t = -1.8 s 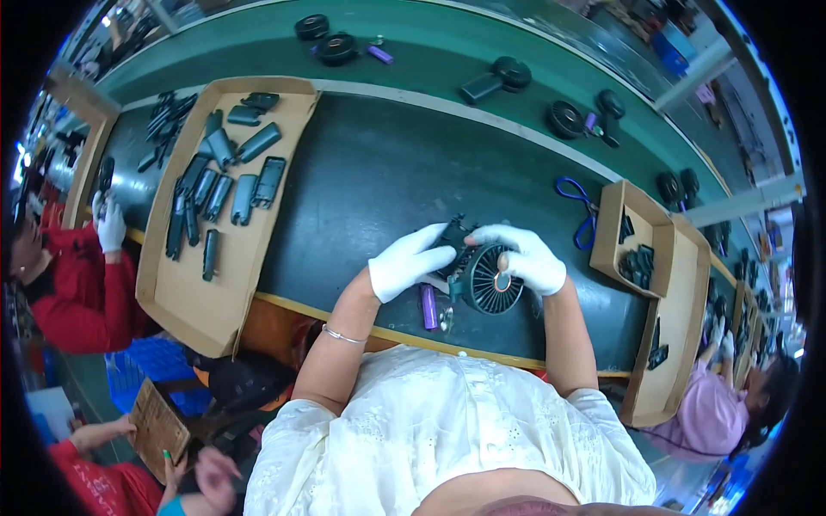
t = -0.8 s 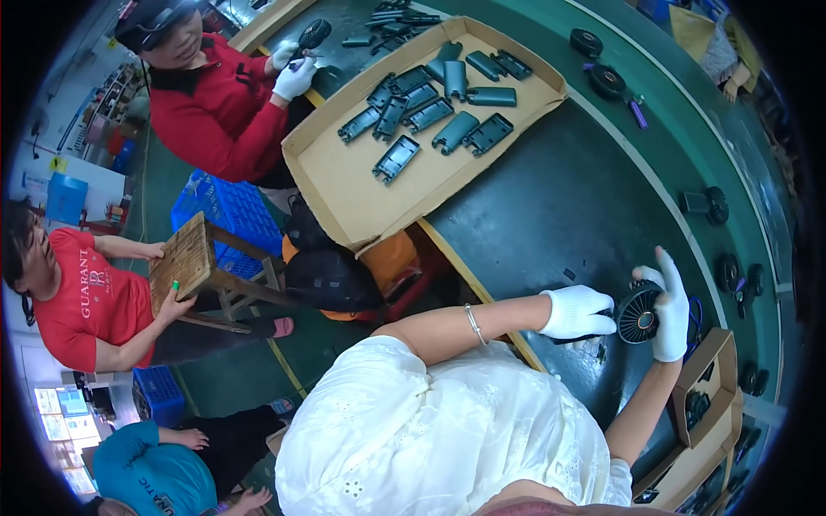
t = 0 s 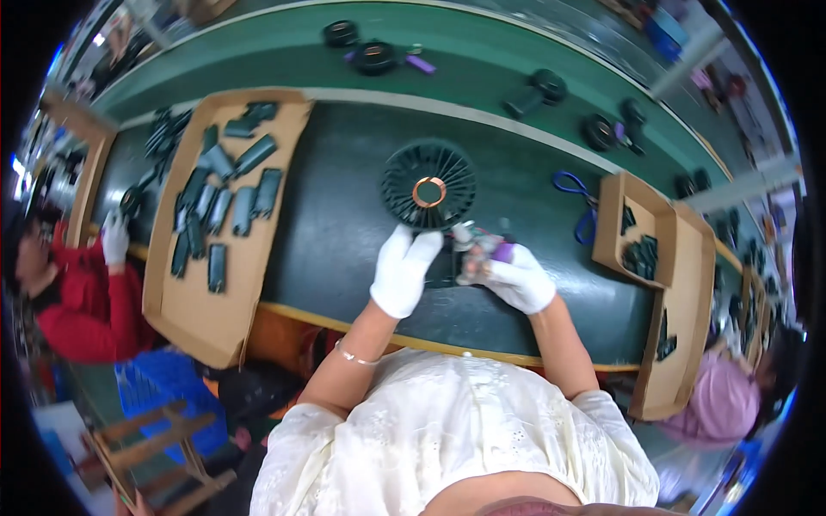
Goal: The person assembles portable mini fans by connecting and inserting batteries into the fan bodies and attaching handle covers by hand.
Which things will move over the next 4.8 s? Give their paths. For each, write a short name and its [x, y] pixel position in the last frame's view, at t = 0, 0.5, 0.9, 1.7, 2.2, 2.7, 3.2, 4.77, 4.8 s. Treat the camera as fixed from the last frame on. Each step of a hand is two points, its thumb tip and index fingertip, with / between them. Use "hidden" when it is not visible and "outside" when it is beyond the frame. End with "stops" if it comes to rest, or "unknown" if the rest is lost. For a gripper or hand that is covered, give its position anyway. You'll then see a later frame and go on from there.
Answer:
round dark green fan head: [429, 186] [502, 239] [517, 215] [479, 203] [476, 204] [477, 201] [469, 191] [454, 201] [457, 202]
dark green handle shell: [443, 267] hidden hidden [460, 277] [461, 276] [458, 273] [468, 266] [480, 263] [481, 264]
purple battery: [502, 253] [525, 247] [541, 242] [521, 244] [497, 263] [480, 272] [499, 250] [472, 265] [472, 267]
left hand: [435, 233]/[446, 224] [481, 270]/[479, 254] [496, 255]/[497, 230] [470, 231]/[479, 244] [463, 230]/[477, 243] [455, 223]/[465, 245] [469, 229]/[468, 232] [461, 235]/[471, 220] [462, 236]/[472, 222]
right hand: [489, 267]/[478, 253] [502, 263]/[493, 237] [519, 240]/[520, 219] [490, 248]/[490, 239] [487, 258]/[483, 242] [483, 263]/[473, 249] [499, 260]/[496, 229] [492, 245]/[483, 255] [492, 246]/[483, 256]

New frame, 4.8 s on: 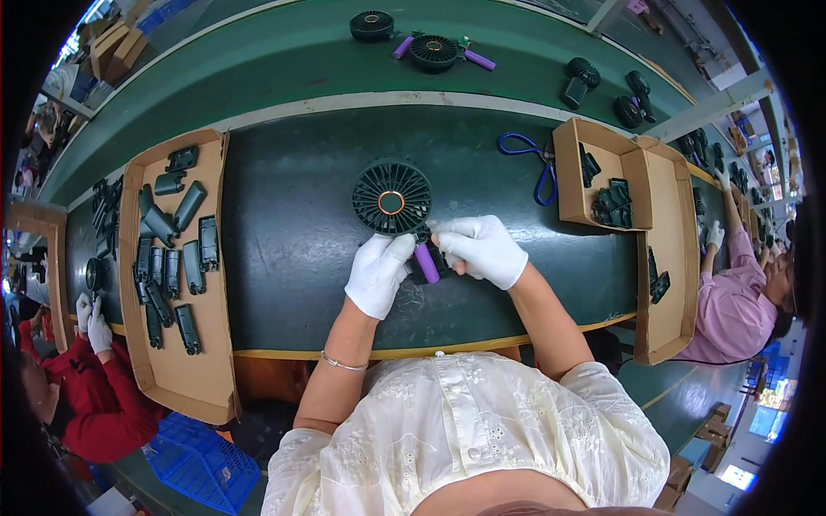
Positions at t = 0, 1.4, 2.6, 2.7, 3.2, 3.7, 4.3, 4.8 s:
round dark green fan head: [392, 197] [399, 180] [329, 183] [321, 183] [338, 175] [359, 173] [349, 197] [374, 185]
dark green handle shell: [435, 255] [443, 244] [372, 236] [364, 235] [383, 221] [402, 224] [403, 240] [413, 255]
dark green handle cover: hidden [498, 211] [468, 209] [482, 210] [466, 206] [399, 217] [405, 238] [419, 252]
left hand: [405, 234]/[415, 212] [412, 244]/[413, 220] [415, 231]/[413, 220] [409, 228]/[407, 214] [406, 234]/[400, 228] [409, 251]/[415, 224] [405, 245]/[415, 224] [424, 262]/[429, 217]
right hand: [442, 234]/[436, 246] [487, 217]/[487, 209] [504, 234]/[494, 179] [514, 235]/[511, 180] [498, 234]/[501, 199] [426, 255]/[429, 214] [435, 276]/[433, 269] [441, 277]/[415, 280]

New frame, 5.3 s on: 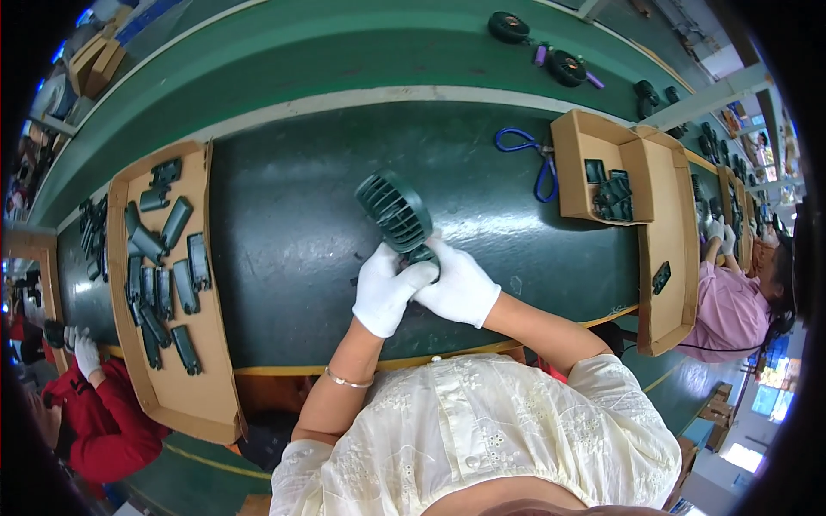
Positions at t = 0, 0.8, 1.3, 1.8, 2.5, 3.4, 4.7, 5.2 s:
round dark green fan head: [396, 212] [548, 36] stops
dark green handle shell: [423, 262] [561, 68] stops
dark green handle cover: [427, 261] [561, 68] stops
round dark green fan head: [508, 27] [483, 50] [554, 26] [522, 69] [438, 283] [475, 204] [374, 214] [498, 235]
dark green handle shell: [186, 350] [186, 350] [186, 350] [186, 350] [188, 319] [416, 269] [400, 282] [400, 280]
purple battery: [541, 54] hidden hidden [441, 112] [410, 385] [458, 319] [447, 287] [489, 239]
left hand: [433, 272]/[428, 235] [380, 240]/[385, 226] [413, 222]/[424, 208] [249, 290]/[243, 275] [191, 343]/[177, 324] [416, 255]/[418, 227] [397, 260]/[396, 231] [391, 270]/[390, 248]
right hand: [405, 281]/[413, 240] [477, 41]/[484, 36] [548, 32]/[557, 31] [524, 83]/[524, 76] [462, 296]/[448, 226] [460, 209]/[455, 204] [450, 261]/[419, 245] [439, 263]/[428, 250]

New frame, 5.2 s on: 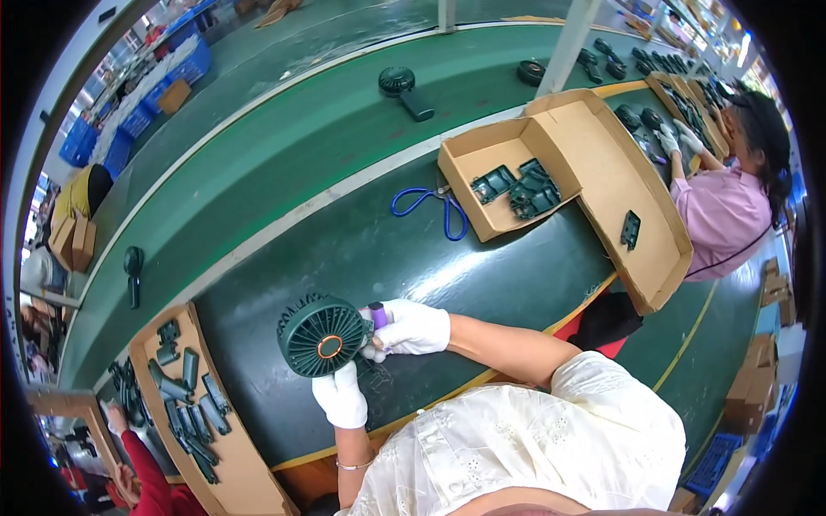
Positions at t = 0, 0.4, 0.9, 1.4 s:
round dark green fan head: [321, 337] [306, 313] [333, 292] [335, 293]
dark green handle shell: [357, 360] [354, 363] [379, 351] [380, 348]
purple battery: [378, 316] [383, 303] [394, 312] [390, 323]
left hand: [343, 360]/[339, 342] [332, 341]/[341, 328] [346, 322]/[361, 318] [338, 325]/[362, 320]
right hand: [373, 341]/[362, 334] [365, 324]/[363, 314] [369, 328]/[363, 318] [377, 326]/[363, 320]

